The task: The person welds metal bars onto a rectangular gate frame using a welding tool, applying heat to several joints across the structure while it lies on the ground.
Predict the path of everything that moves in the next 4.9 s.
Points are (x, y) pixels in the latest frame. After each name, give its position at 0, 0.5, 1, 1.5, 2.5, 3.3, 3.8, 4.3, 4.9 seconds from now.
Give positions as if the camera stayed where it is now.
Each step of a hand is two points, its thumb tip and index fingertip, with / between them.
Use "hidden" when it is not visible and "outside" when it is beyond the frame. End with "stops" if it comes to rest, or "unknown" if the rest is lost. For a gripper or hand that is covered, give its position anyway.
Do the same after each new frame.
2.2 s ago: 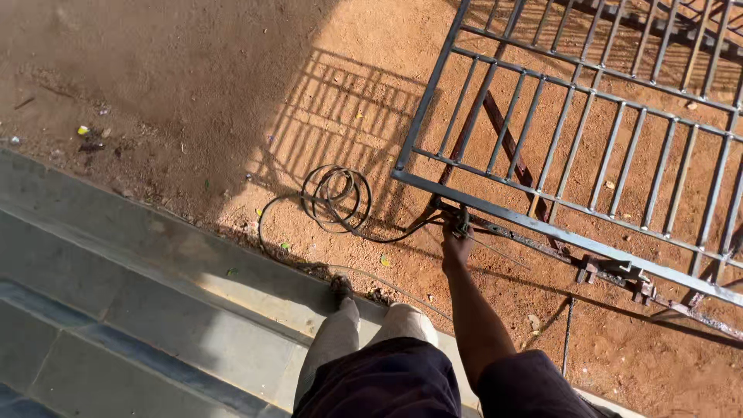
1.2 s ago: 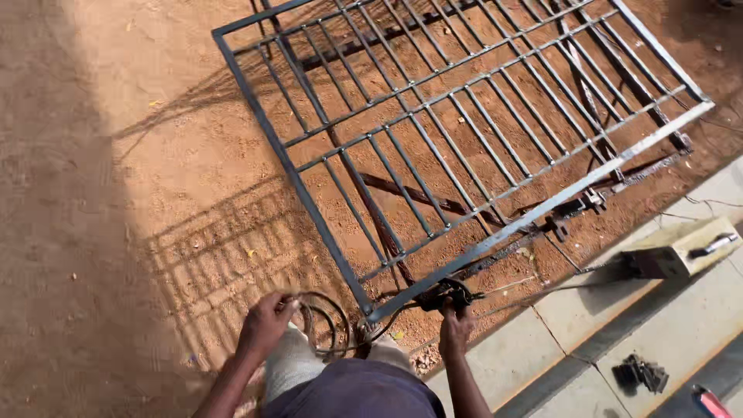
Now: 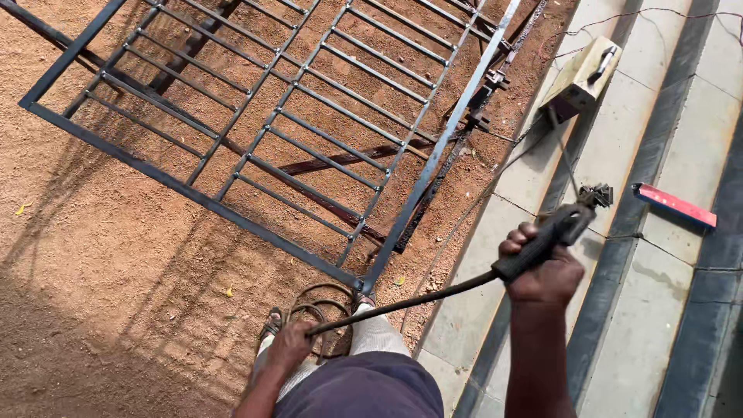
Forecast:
black welding electrode holder with rod: (546, 242) (482, 224) (431, 182) (425, 174) stops
black welding cable: (389, 308) (302, 377) (271, 327) (263, 321) (265, 322) stops
left hand: (316, 329)/(315, 328) (179, 250)/(204, 276) (233, 232)/(227, 253) (243, 237)/(238, 258) (238, 237)/(237, 255) stops
right hand: (563, 235)/(549, 222) (511, 194)/(478, 205) (398, 186)/(455, 172) (390, 180)/(450, 167) (388, 180)/(445, 163) (390, 178)/(445, 158) (391, 179)/(443, 157) (389, 180)/(440, 158) (390, 183)/(436, 162)

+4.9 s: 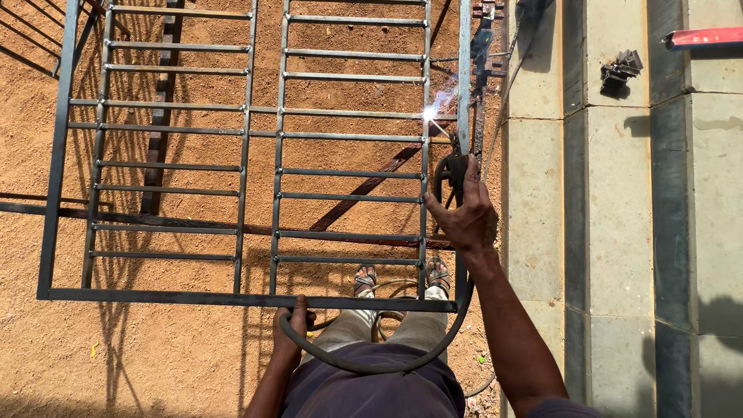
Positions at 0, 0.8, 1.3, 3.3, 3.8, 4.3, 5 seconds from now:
black welding electrode holder with rod: (457, 173) (479, 200) (477, 195) hidden hidden outside (459, 198)
black welding cable: (366, 369) (394, 377) (397, 375) (555, 249) (663, 381) (614, 319) (399, 292)
left hand: (300, 296)/(305, 311) (312, 296)/(317, 310) (312, 298)/(317, 313) (409, 245)/(401, 246) (578, 364)/(557, 330) (360, 240)/(334, 207) (341, 241)/(309, 192)
right hand: (427, 197)/(469, 159) (451, 226)/(498, 184) (449, 221)/(495, 177) unknown

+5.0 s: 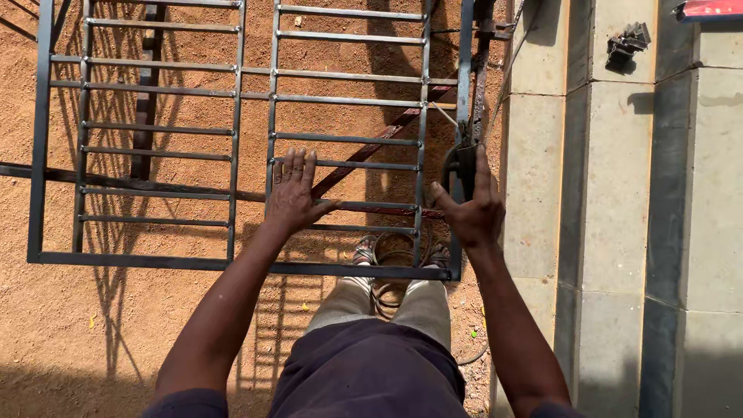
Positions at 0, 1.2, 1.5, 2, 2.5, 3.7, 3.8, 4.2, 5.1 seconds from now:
black welding electrode holder with rod: (466, 165) (447, 154) (443, 155) (440, 154) (440, 150) (450, 156) (465, 162) (594, 220) (501, 243)
black welding cable: (397, 258) (393, 266) (391, 268) (392, 268) (397, 265) (400, 262) (402, 264) (499, 265) (459, 276)
left hand: (339, 206)/(309, 153) (335, 212)/(304, 153) (333, 214)/(302, 155) (330, 216)/(299, 158) (333, 215)/(299, 160) (332, 214)/(297, 159) (333, 215)/(299, 158) (351, 198)/(322, 139) (352, 198)/(319, 140)
right hand: (435, 188)/(484, 145) (418, 178)/(463, 136) (416, 182)/(460, 140) (414, 182)/(455, 138) (415, 178)/(454, 134) (423, 180)/(463, 137) (436, 186)/(479, 144) (556, 216)/(616, 209) (462, 261)/(518, 219)

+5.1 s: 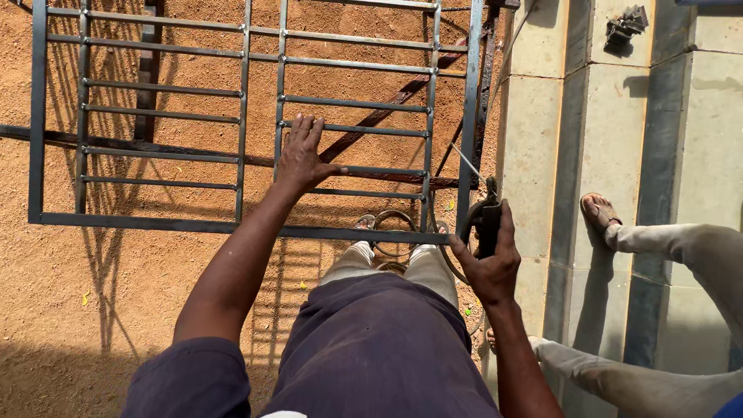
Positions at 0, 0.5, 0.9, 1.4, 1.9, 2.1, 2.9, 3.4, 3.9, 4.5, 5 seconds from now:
black welding electrode holder with rod: (489, 223) (492, 222) (492, 192) (472, 140) (419, 118) (418, 106) (421, 113) (419, 114) (418, 112) (421, 109) (405, 99)
black welding cable: (447, 253) (415, 256) (452, 245) (464, 239) (457, 197) (453, 181) (420, 195) (423, 199) (424, 200) (427, 196) (429, 187)
left hand: (348, 178)/(319, 118) (336, 178)/(323, 156) (329, 204)/(308, 190) (409, 224)/(388, 216) (339, 225)/(318, 225) (327, 212)/(321, 211) (312, 194)/(308, 197) (312, 193)/(306, 196) (310, 196)/(312, 194) (309, 190)/(307, 191) (337, 226)/(330, 223)
right hand: (451, 239)/(507, 200) (466, 252)/(502, 200) (480, 228)/(495, 170) (463, 182)/(463, 117) (441, 154)/(402, 100) (440, 141)/(400, 87) (440, 148)/(407, 92) (440, 150)/(405, 92) (438, 148)/(406, 89) (440, 147)/(408, 88) (420, 139)/(394, 78)

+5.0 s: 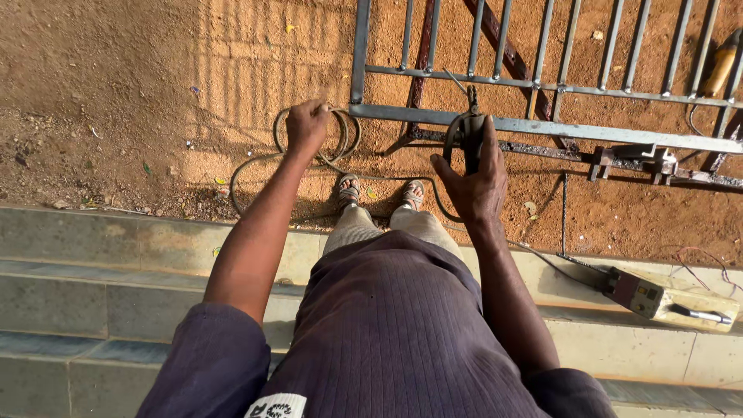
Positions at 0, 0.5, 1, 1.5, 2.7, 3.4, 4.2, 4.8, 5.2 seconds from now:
black welding electrode holder with rod: (472, 134) (480, 133) (474, 135) (470, 140) (465, 149) (463, 149) (460, 152) (458, 153) (494, 152)
left hand: (323, 109)/(323, 103) (307, 180)/(308, 179) (323, 98)/(324, 98) (353, 68)/(355, 76) (363, 74)/(358, 69) (363, 78)/(358, 75) (364, 79)/(360, 84) (366, 83)/(360, 82) (372, 83)/(364, 83)
right hand: (434, 160)/(491, 117) (438, 158)/(500, 116) (435, 162)/(495, 116) (432, 167)/(491, 121) (426, 177)/(485, 130) (426, 177)/(484, 134) (427, 179)/(465, 133) (423, 181)/(479, 136) (449, 168)/(513, 137)

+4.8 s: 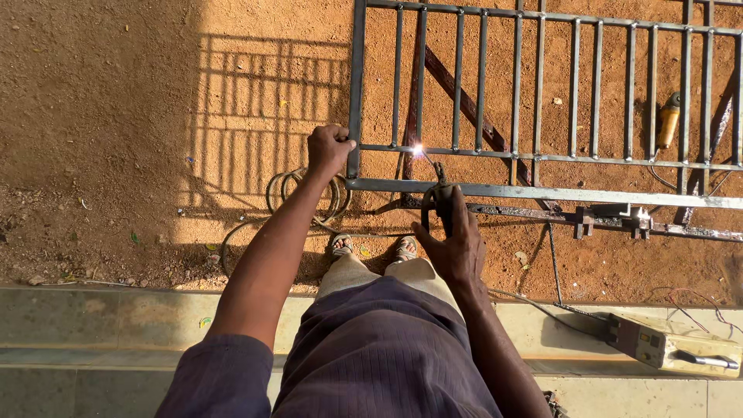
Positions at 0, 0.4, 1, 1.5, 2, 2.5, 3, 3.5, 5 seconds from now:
black welding electrode holder with rod: (443, 202) (475, 199) (647, 119) (551, 69) (576, 233) outside outside outside (567, 27)
black welding cable: (377, 235) (387, 236) (440, 248) (456, 209) (438, 273) (493, 300) (652, 210) (669, 74) (516, 147)
left hand: (353, 144)/(347, 143) (357, 143)/(351, 144) (361, 156)/(356, 148) (330, 190)/(328, 179) (288, 206)/(289, 191) (310, 157)/(307, 149) (359, 169)/(347, 155) (489, 177)/(484, 182) (424, 139)/(416, 155)
right hand: (414, 229)/(460, 186) (437, 216)/(490, 185) (638, 144)/(671, 57) (547, 49)/(560, 39) (606, 216)/(583, 213) (715, 282)/(700, 292) outside outside (545, 64)/(580, 11)

